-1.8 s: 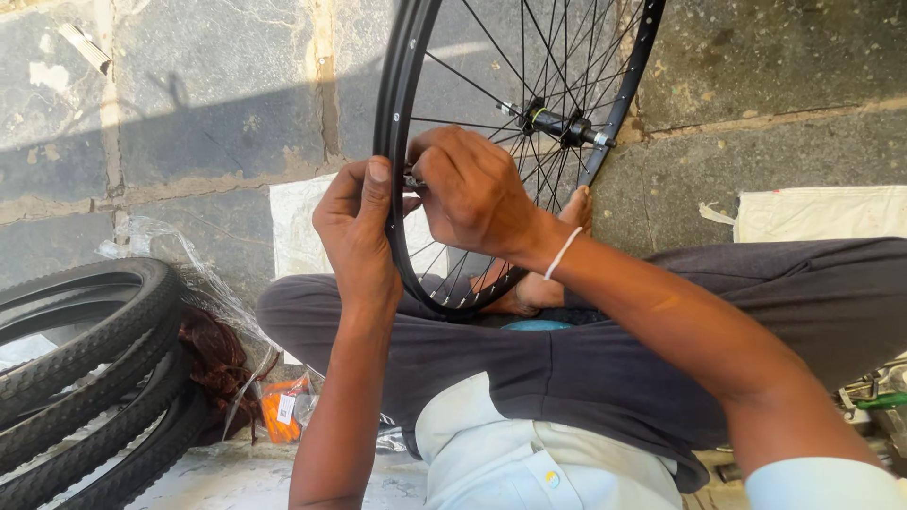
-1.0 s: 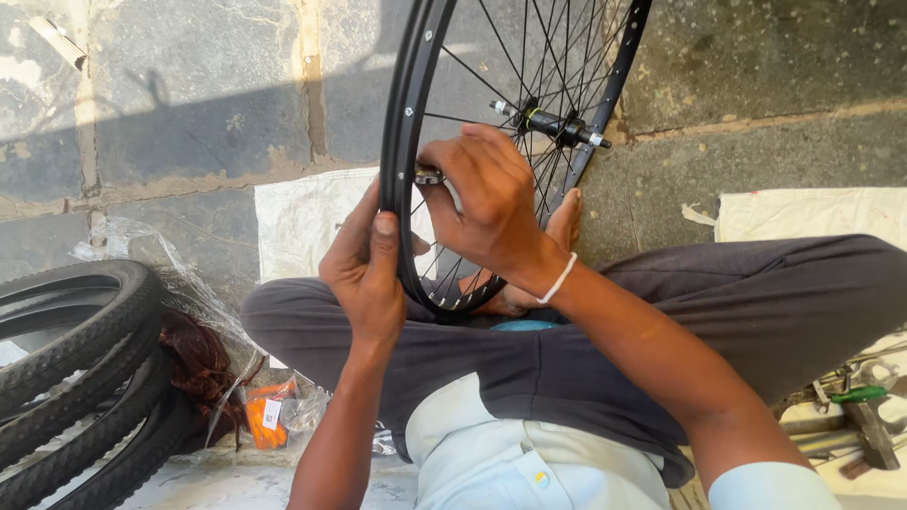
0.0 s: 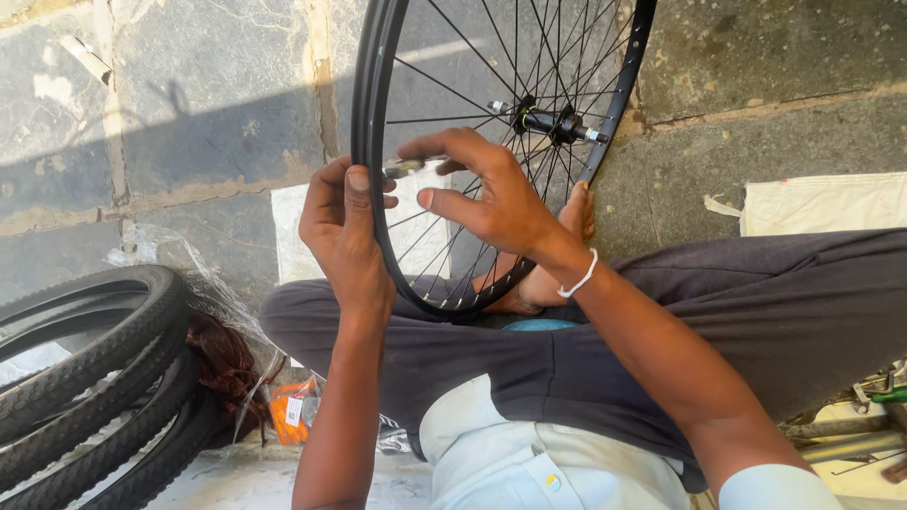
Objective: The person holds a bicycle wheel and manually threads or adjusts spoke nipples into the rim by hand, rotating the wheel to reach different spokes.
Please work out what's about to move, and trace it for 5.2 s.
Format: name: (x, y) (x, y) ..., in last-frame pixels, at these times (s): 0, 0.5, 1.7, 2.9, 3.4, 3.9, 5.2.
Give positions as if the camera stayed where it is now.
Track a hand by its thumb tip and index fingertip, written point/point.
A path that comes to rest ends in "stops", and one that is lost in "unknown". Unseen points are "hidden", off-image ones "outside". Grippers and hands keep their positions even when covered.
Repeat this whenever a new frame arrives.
small round metal spoke wrench: (404, 167) (398, 174) (469, 182) (421, 201) (415, 189) (428, 200) (400, 183)
left hand: (358, 172)/(367, 165) (353, 173)/(367, 167) (379, 209)/(389, 193) (388, 210)/(393, 199) (378, 194)/(406, 183) (388, 195)/(413, 184) (358, 183)/(380, 195)
right hand: (420, 198)/(401, 151) (401, 180)/(383, 143) (465, 196)/(465, 163) (432, 214)/(425, 191) (420, 215)/(430, 199) (427, 209)/(425, 183) (400, 213)/(403, 166)

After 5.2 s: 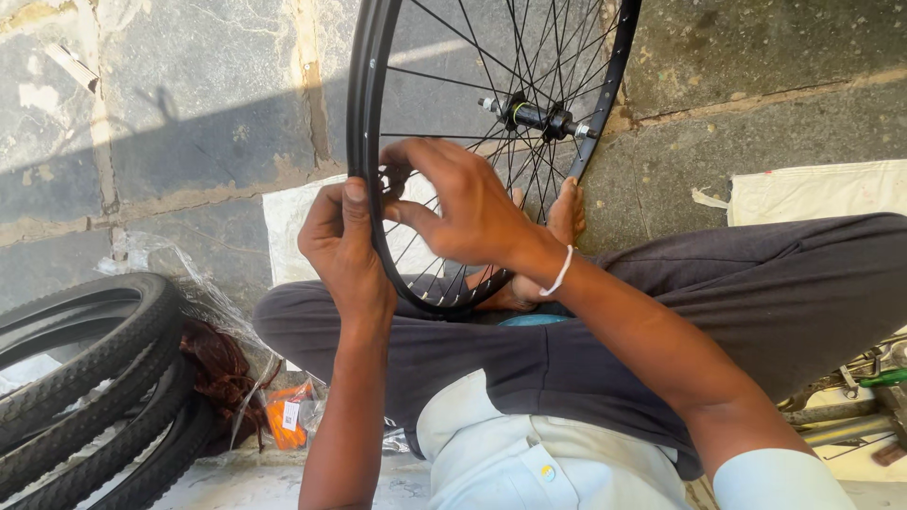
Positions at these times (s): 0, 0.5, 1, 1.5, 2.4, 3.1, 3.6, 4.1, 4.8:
small round metal spoke wrench: (391, 181) (388, 180) (420, 183) (438, 162) (396, 181) (400, 172) (407, 182) (428, 174) (460, 149)
left hand: (349, 182)/(371, 194) (352, 180)/(382, 181) (382, 227)/(377, 184) (364, 186)/(370, 159) (361, 181)/(389, 177) (364, 177)/(397, 172) (363, 178)/(386, 179) (363, 184)/(383, 180) (400, 222)/(396, 181)
right hand: (392, 211)/(393, 165) (391, 206)/(396, 178) (411, 189)/(419, 170) (423, 185)/(437, 153) (400, 205)/(406, 174) (402, 208)/(394, 176) (417, 177)/(403, 160) (436, 201)/(425, 158) (459, 148)/(464, 110)

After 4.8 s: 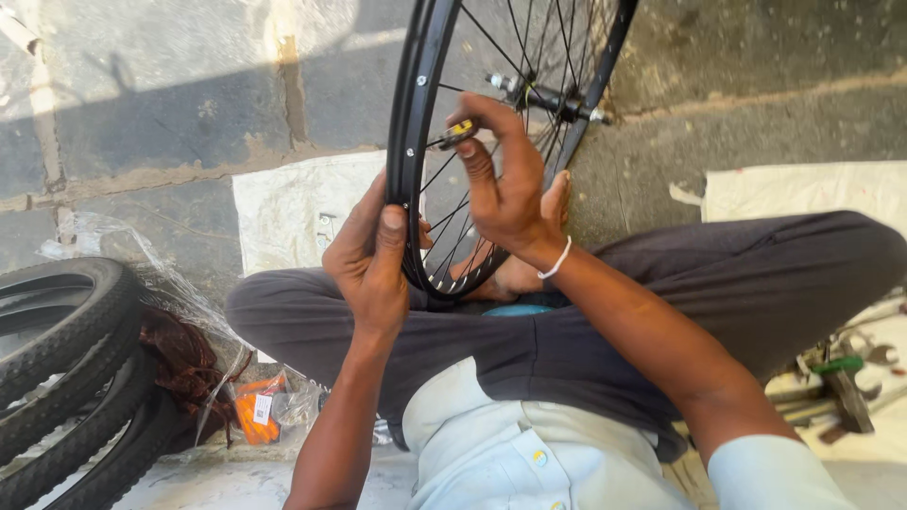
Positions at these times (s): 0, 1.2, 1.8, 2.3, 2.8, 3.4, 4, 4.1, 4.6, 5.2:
black spoked bicycle wheel: (540, 98) (525, 101) (521, 100) (525, 101) (515, 98) (510, 97) (513, 96) (520, 92) (534, 87) (513, 98)
small round metal spoke wrench: (459, 133) (389, 161) (388, 164) (397, 155) (397, 192) (393, 189) (398, 187) (410, 191) (437, 187) (376, 159)
left hand: (395, 208)/(390, 165) (355, 166)/(377, 162) (345, 158)/(363, 162) (321, 180)/(360, 162) (354, 200)/(367, 193) (359, 193)/(388, 179) (366, 189)/(396, 176) (372, 186)/(396, 174) (397, 223)/(395, 179) (333, 161)/(354, 166)
right hand: (458, 133)/(465, 93) (388, 196)/(402, 165) (402, 197)/(363, 152) (385, 189)/(400, 162) (416, 227)/(400, 170) (394, 203)/(403, 171) (403, 204)/(408, 186) (415, 195)/(403, 171) (440, 195)/(440, 172) (402, 204)/(376, 136)

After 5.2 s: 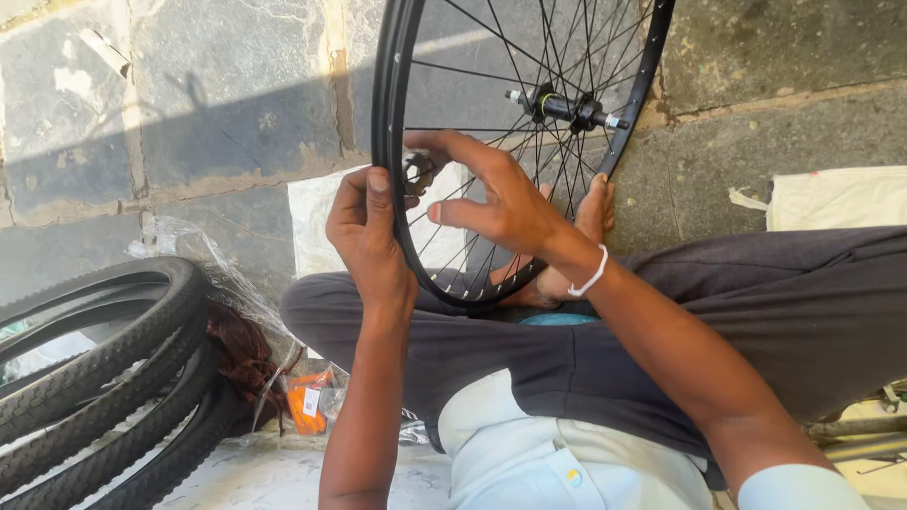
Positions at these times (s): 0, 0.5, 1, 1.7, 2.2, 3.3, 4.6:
black spoked bicycle wheel: (554, 108) (559, 108) (557, 106) (561, 105) (576, 107) stops
small round metal spoke wrench: (417, 171) (422, 171) (419, 172) (424, 175) (461, 163) (441, 172) (443, 166)
left hand: (376, 174)/(396, 178) (385, 175)/(413, 162) (381, 177)/(405, 175) (390, 174)/(413, 173) (424, 219)/(411, 172) (401, 174)/(421, 181) (401, 166)/(422, 178)
right hand: (441, 214)/(417, 149) (427, 192)/(436, 175) (435, 212)/(422, 149) (438, 202)/(425, 141) (459, 163)/(464, 141) (444, 214)/(420, 153) (440, 207)/(428, 164)

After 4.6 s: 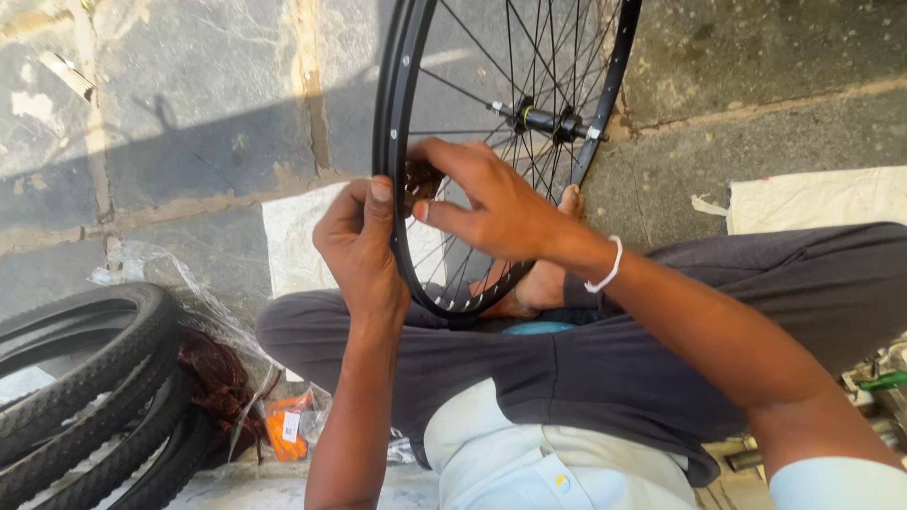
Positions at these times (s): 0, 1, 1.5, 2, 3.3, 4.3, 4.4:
small round metal spoke wrench: (419, 180) (446, 183) (404, 187) (402, 182) (421, 172) (413, 214) (411, 210)
left hand: (378, 180)/(399, 192) (394, 195)/(400, 151) (367, 185)/(380, 190) (376, 180)/(397, 175) (367, 180)/(404, 166) (379, 220)/(406, 208) (377, 220)/(408, 205)
right hand: (418, 220)/(405, 178) (446, 213)/(459, 166) (402, 189)/(404, 170) (399, 198)/(410, 181) (407, 207)/(422, 184) (417, 235)/(426, 219) (410, 226)/(422, 211)

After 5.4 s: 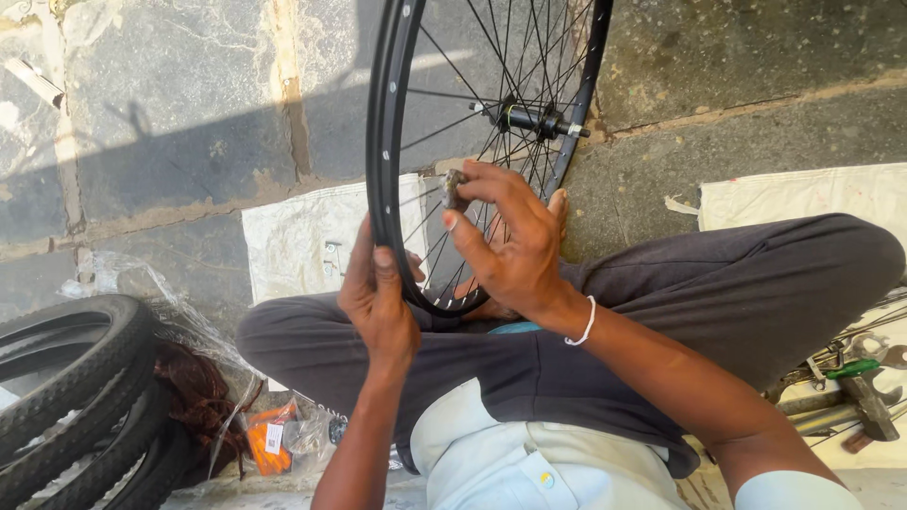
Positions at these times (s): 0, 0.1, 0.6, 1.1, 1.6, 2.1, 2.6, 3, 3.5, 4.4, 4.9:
small round metal spoke wrench: (455, 191) (436, 203) (383, 184) (391, 187) (379, 184) (392, 181) (445, 174) (431, 172) (409, 183) (389, 177) (383, 175)
left hand: (387, 248)/(374, 208) (374, 228)/(365, 185) (343, 184)/(362, 195) (351, 189)/(382, 185) (341, 185)/(369, 185) (352, 190)/(373, 199) (403, 237)/(401, 194) (375, 176)/(378, 162) (375, 176)/(391, 186) (349, 180)/(372, 188) (344, 170)/(367, 176)
right hand: (452, 219)/(467, 194) (433, 231)/(450, 191) (383, 216)/(372, 175) (391, 206)/(389, 159) (384, 213)/(387, 188) (384, 197)/(391, 165) (444, 200)/(448, 171) (438, 204)/(426, 153) (409, 197)/(417, 173) (386, 205)/(395, 164) (399, 205)/(384, 155)

